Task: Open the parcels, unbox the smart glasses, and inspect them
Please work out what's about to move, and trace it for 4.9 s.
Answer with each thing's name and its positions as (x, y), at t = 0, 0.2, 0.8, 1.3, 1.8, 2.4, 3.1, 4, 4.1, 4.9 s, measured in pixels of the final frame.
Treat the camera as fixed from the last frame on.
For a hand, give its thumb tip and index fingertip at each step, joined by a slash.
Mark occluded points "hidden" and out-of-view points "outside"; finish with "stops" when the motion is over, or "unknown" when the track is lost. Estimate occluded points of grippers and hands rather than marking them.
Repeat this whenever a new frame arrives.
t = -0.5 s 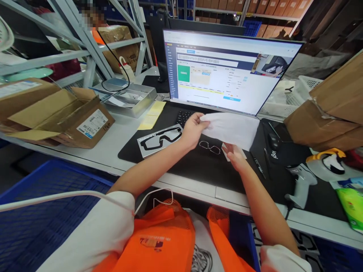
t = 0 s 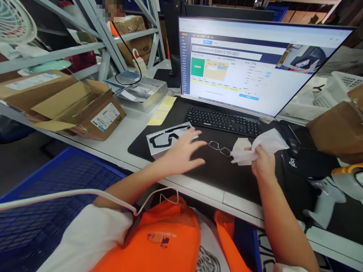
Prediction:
silver smart glasses box: (168, 141) (173, 141) (187, 141) (203, 130) (214, 137) (199, 120) (191, 127) (188, 125) (188, 121) (192, 125)
white tissue sleeve: (261, 147) (260, 150) (239, 156) (232, 156) (239, 158) (227, 124) (218, 127) (224, 136) (221, 127) (217, 158)
left hand: (201, 160)/(203, 144) (165, 156)/(158, 130) (159, 128)/(171, 117) (175, 122)/(186, 123) (190, 154)/(195, 127) (187, 144)/(187, 115) (180, 140)/(178, 110) (172, 138)/(163, 89) (175, 136)/(165, 85) (166, 107)/(180, 107)
right hand: (255, 144)/(258, 144) (250, 145)/(256, 148) (224, 149)/(224, 152) (225, 152)/(226, 141) (228, 153)/(227, 148) (201, 131)/(230, 89) (196, 130)/(219, 96) (198, 145)/(223, 97) (200, 145)/(226, 97) (212, 144)/(211, 143)

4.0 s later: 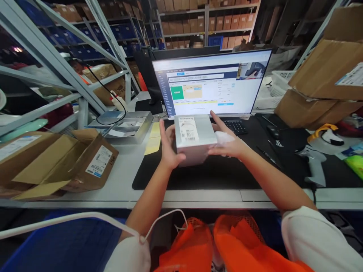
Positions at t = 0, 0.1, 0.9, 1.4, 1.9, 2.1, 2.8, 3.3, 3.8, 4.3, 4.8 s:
silver smart glasses box: (195, 139) (195, 136) (191, 139) (191, 141) (190, 144) (188, 144) (194, 151) (201, 143) (192, 139) (203, 151) (195, 145)
white tissue sleeve: (224, 138) (220, 132) (223, 161) (222, 166) (219, 170) (222, 168) (226, 171) (223, 168) (234, 157) (227, 152) (211, 169)
left hand: (184, 155)/(163, 118) (187, 151)/(166, 114) (162, 131)/(175, 128) (157, 133)/(171, 125) (158, 132)/(172, 125) (160, 132)/(173, 126) (162, 135)/(172, 129) (178, 135)/(176, 133) (177, 134)/(186, 133) (190, 141)/(199, 143) unknown
right hand: (208, 153)/(211, 110) (208, 152)/(214, 109) (215, 149)/(213, 149) (215, 156)/(211, 153) (210, 164)/(208, 151) (212, 162)/(209, 151) (213, 164)/(210, 153) (212, 157)/(215, 149) (232, 149)/(228, 145) (226, 144)/(223, 143) (211, 170)/(207, 158)

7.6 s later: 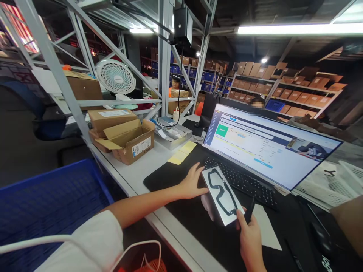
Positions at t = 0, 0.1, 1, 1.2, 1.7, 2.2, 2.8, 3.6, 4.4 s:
silver smart glasses box: (221, 196) (223, 198) (219, 181) (219, 184) (223, 182) (224, 180) (216, 179) (224, 183) (232, 194)
black utility knife: (250, 211) (250, 211) (280, 219) (274, 219) (260, 190) (253, 190) (249, 188) (274, 194) (278, 199)
left hand: (210, 193)/(208, 172) (216, 208)/(224, 184) (225, 205)/(232, 184) (222, 203)/(229, 182) (219, 197)/(225, 176) (219, 196)/(225, 176) (233, 208)/(243, 187) (218, 193)/(222, 175) (235, 210)/(241, 195)
right hand: (240, 209)/(239, 209) (238, 208)/(238, 208) (269, 218)/(272, 215) (273, 214)/(267, 215) (248, 189)/(249, 188) (241, 187)/(242, 186) (241, 180)/(241, 179) (257, 185)/(253, 185) (256, 189)/(255, 200)

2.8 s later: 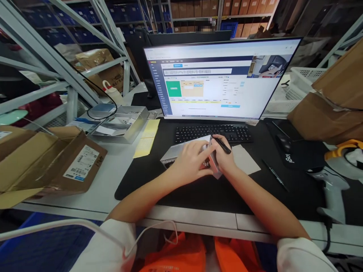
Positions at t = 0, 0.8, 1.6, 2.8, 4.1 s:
silver smart glasses box: (187, 153) (195, 155) (207, 161) (209, 173) (199, 184)
black utility knife: (221, 145) (245, 146) (250, 154) (250, 165) (290, 176)
left hand: (212, 171)/(215, 147) (193, 169)/(189, 148) (214, 174)/(216, 158) (189, 187)/(195, 156) (174, 202)/(180, 167)
right hand: (212, 139)/(213, 137) (227, 140)/(223, 143) (226, 150)/(228, 161) (228, 159)/(241, 173) (228, 200)/(216, 166)

